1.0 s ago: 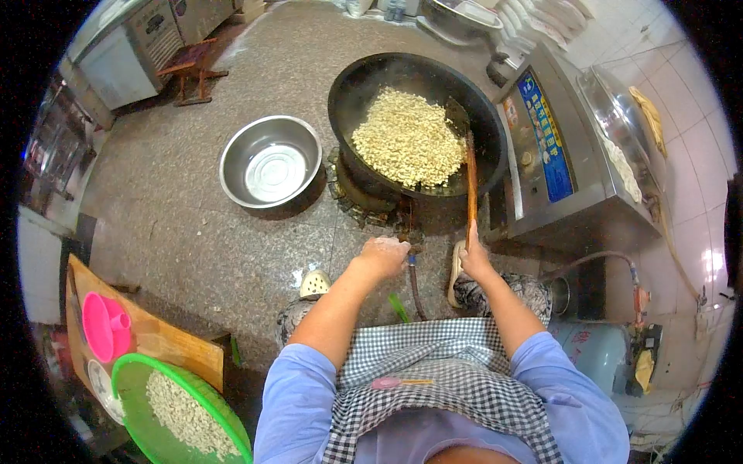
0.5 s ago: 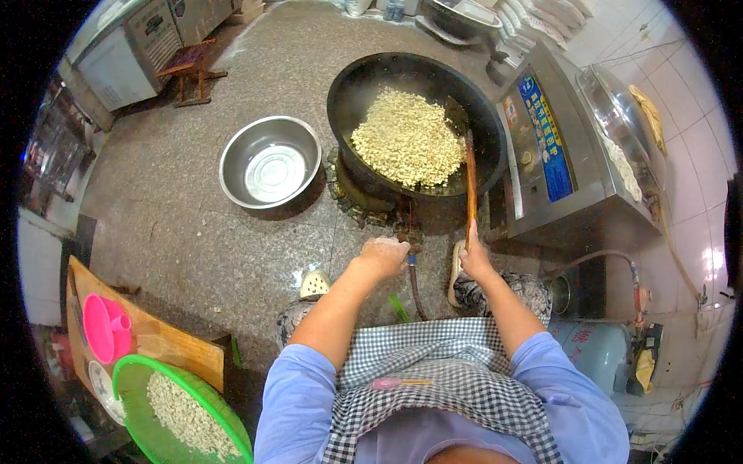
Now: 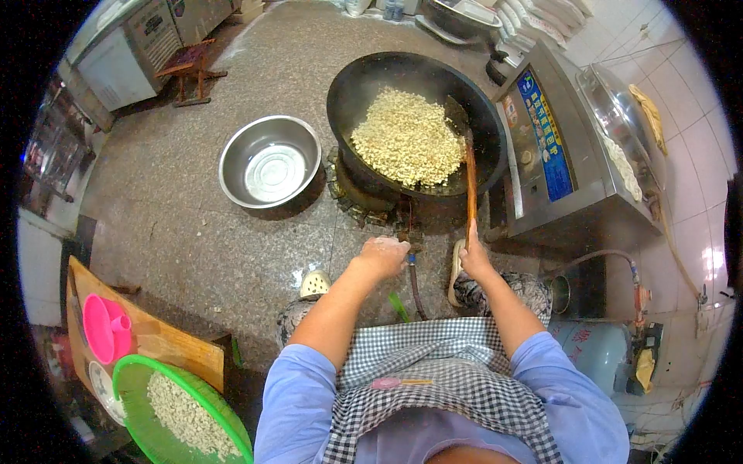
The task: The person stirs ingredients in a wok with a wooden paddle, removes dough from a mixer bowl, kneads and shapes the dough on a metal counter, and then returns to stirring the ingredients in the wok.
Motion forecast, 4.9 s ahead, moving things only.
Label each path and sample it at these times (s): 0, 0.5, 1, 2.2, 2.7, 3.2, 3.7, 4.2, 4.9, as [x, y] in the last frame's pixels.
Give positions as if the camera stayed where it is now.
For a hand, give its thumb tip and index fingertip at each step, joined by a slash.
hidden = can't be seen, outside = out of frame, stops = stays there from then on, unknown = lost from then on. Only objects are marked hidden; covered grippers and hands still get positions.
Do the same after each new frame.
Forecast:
long wooden-handled stirring paddle: [471, 172] [471, 176] [498, 180] [496, 181] [496, 181] [496, 181] [496, 181] [496, 181] [503, 181]
left hand: [403, 265]/[401, 250] [404, 269]/[403, 256] [434, 255]/[434, 247] [467, 265]/[471, 291] [494, 326]/[487, 292] [384, 411]/[375, 402] [398, 436]/[390, 432] [389, 458]/[386, 449] [438, 274]/[429, 271]
right hand: [461, 250]/[477, 217] [467, 251]/[478, 223] [529, 221]/[530, 205] [477, 277]/[469, 278] [484, 290]/[479, 288] [492, 286]/[481, 266] [500, 307]/[493, 291] [543, 276]/[543, 259] [551, 221]/[547, 214]

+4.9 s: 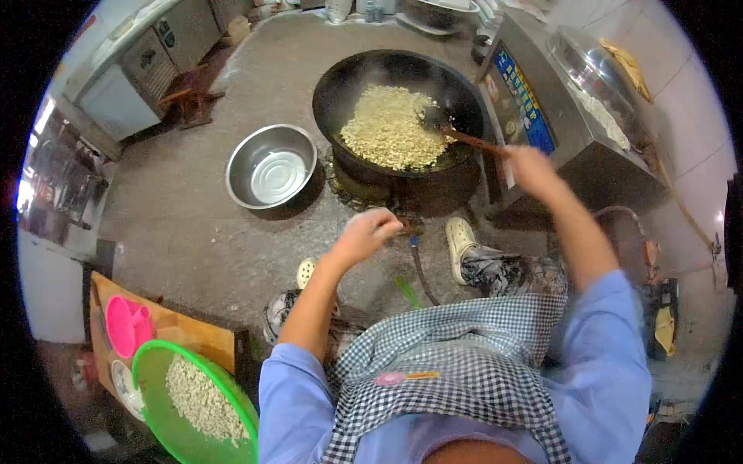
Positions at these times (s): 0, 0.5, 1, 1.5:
long wooden-handled stirring paddle: [468, 139] [485, 119] [434, 144] [419, 159]
left hand: [397, 226]/[391, 226] [346, 185]/[352, 194] [355, 184]/[361, 193] [366, 186]/[369, 196]
right hand: [512, 160]/[508, 155] [529, 31]/[528, 33] [456, 144]/[462, 140] [426, 182]/[428, 184]

